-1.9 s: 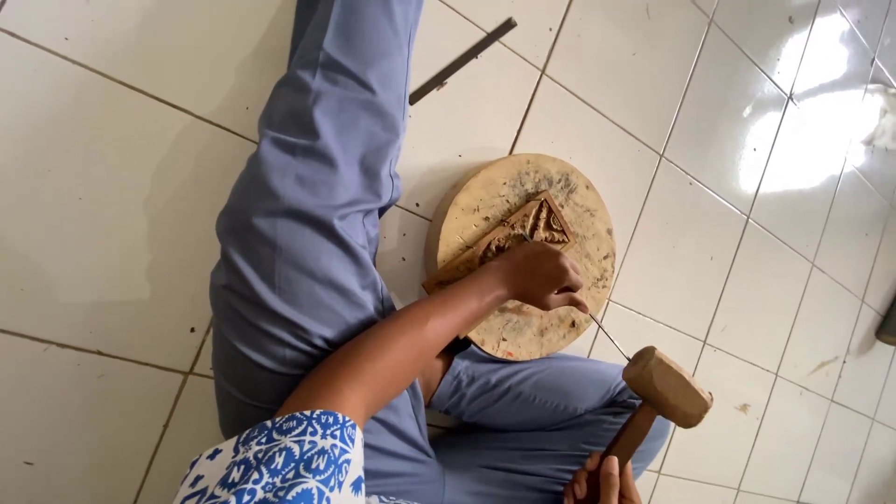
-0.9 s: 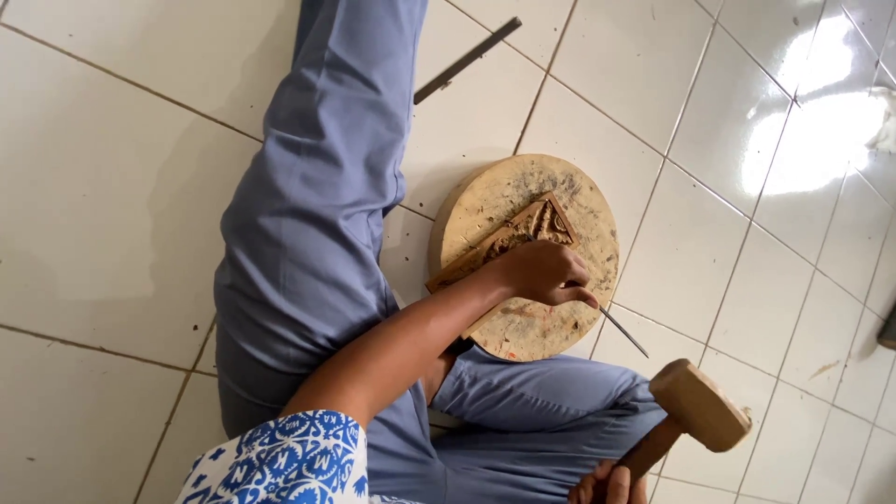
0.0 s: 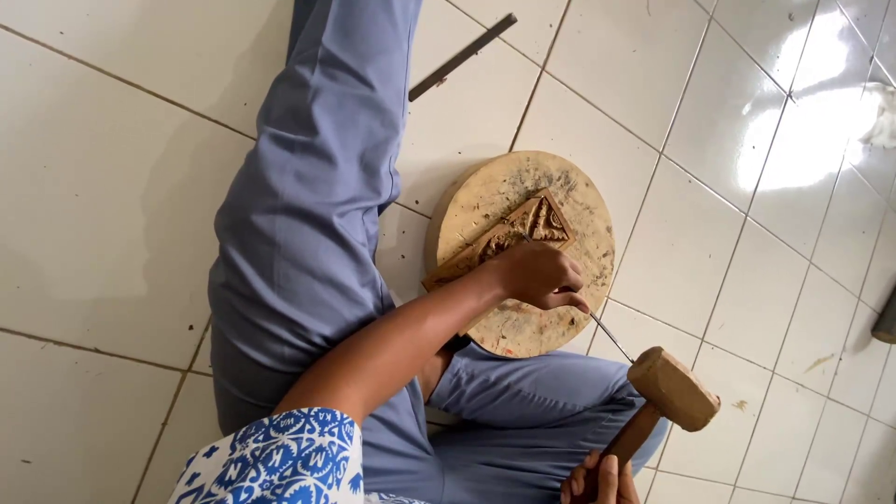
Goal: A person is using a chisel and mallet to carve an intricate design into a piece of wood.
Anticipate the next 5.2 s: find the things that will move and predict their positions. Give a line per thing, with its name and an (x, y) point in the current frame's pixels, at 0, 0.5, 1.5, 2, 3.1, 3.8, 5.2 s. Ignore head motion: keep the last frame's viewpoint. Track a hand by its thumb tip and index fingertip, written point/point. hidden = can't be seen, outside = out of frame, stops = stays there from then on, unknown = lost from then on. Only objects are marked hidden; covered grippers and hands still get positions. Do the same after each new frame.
wooden mallet: (658, 406) (658, 407) (660, 412) (635, 412) (652, 420) (638, 413) (634, 387)
right hand: (614, 461)/(593, 458) (615, 462)/(594, 463) (608, 464)/(588, 466) (582, 464)/(566, 465) (598, 465)/(582, 467) (587, 459)/(562, 465) (593, 436)/(568, 435)

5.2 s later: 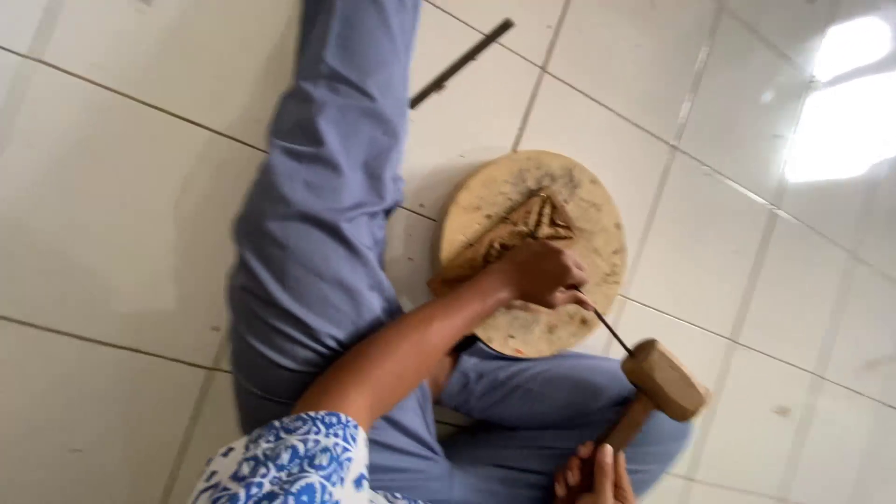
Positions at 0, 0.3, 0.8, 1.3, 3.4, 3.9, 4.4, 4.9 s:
wooden mallet: (650, 398) (639, 405) (649, 412) (655, 418) hidden hidden (651, 404) (647, 401)
left hand: (590, 308)/(564, 288) (583, 320)/(552, 303) stops
right hand: (608, 451)/(582, 450) (605, 460)/(575, 466) (604, 465)/(578, 467) (605, 468)/(589, 470) unknown

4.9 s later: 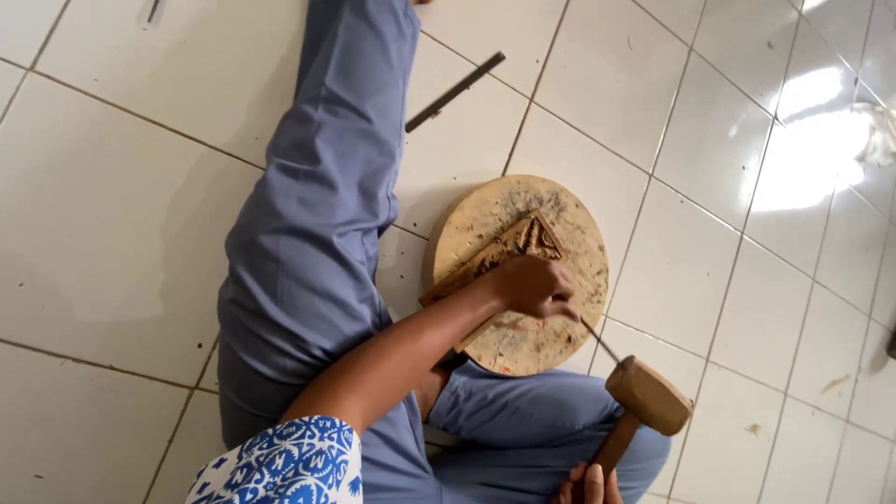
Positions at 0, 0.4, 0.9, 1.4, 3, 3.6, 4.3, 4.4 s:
thin metal chisel: (580, 316) (578, 323) (579, 315) (588, 305) (582, 336) (571, 311) (564, 319) (565, 318)
left hand: (578, 323)/(549, 307) (579, 331)/(545, 309) (580, 320)/(553, 302) (587, 311)/(567, 296) (575, 339)/(553, 326) (588, 333)/(552, 308) (580, 349)/(545, 316) (580, 348)/(547, 315)

